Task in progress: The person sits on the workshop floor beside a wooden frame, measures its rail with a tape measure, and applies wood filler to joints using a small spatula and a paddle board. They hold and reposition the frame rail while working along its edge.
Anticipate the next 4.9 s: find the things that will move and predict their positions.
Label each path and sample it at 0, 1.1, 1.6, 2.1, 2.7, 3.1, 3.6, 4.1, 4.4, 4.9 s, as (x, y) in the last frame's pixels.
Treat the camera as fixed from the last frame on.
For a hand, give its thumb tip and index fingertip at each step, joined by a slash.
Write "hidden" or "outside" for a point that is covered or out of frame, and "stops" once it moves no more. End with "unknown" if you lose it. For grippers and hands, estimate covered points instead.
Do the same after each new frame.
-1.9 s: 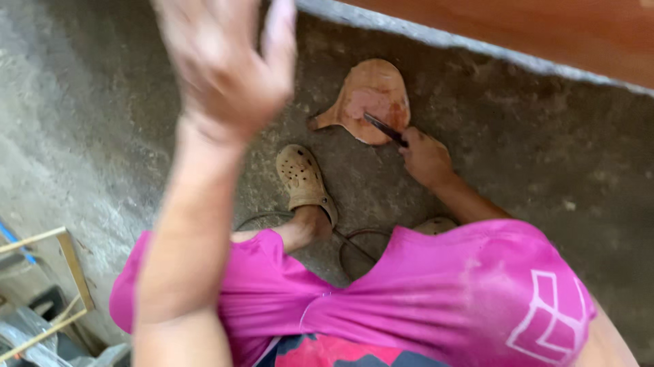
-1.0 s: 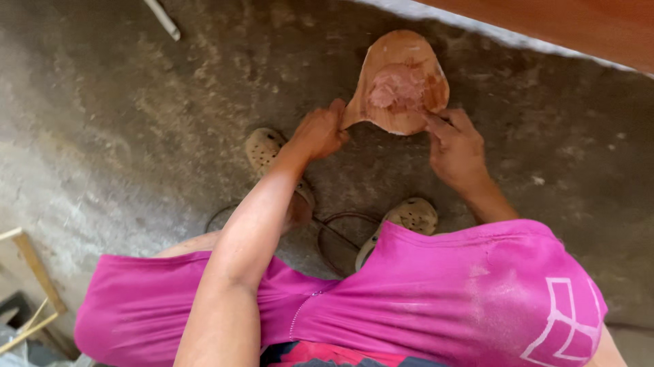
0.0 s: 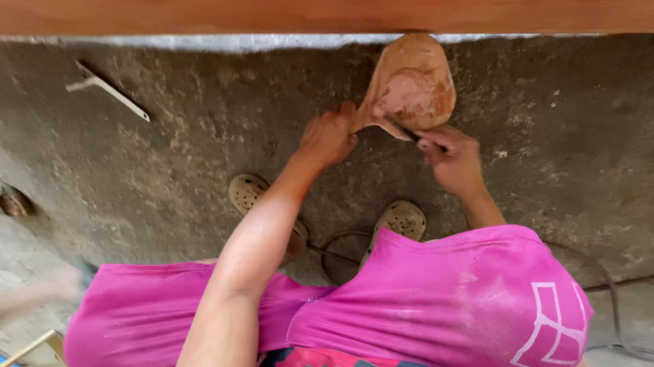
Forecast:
wooden paddle board with pink filler: (411, 89) (474, 126) (456, 127) stops
small dark metal spatula: (406, 131) (501, 162) hidden hidden outside outside outside outside outside outside
left hand: (351, 140)/(347, 115) (417, 129)/(430, 119) outside outside outside outside outside outside outside outside
right hand: (422, 144)/(417, 134) (505, 173)/(504, 165) unknown

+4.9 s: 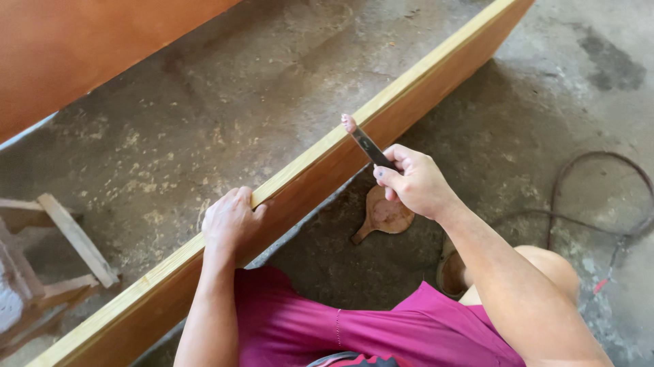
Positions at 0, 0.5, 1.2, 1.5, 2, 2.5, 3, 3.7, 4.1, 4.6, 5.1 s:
small dark metal spatula: (369, 147) (367, 151) (365, 162) (359, 166) (357, 169) (357, 171) stops
right hand: (377, 172)/(379, 173) (376, 175)/(376, 174) (373, 184)/(373, 184) (369, 188)/(371, 188) (366, 189)/(368, 190) (366, 191)/(369, 192) (367, 192)/(370, 194) stops

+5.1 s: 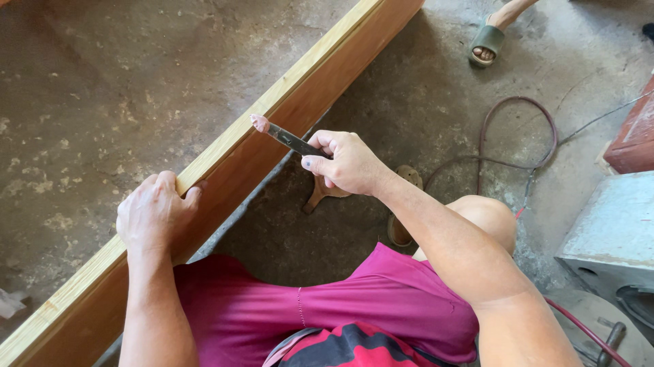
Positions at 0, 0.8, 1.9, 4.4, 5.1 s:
left hand: (200, 187)/(172, 192) (199, 189)/(172, 193) (210, 169)/(202, 161) (195, 167)/(173, 165) (193, 172)/(172, 172)
right hand: (305, 163)/(308, 162) (304, 163)/(306, 163) (233, 153)/(237, 155) unknown

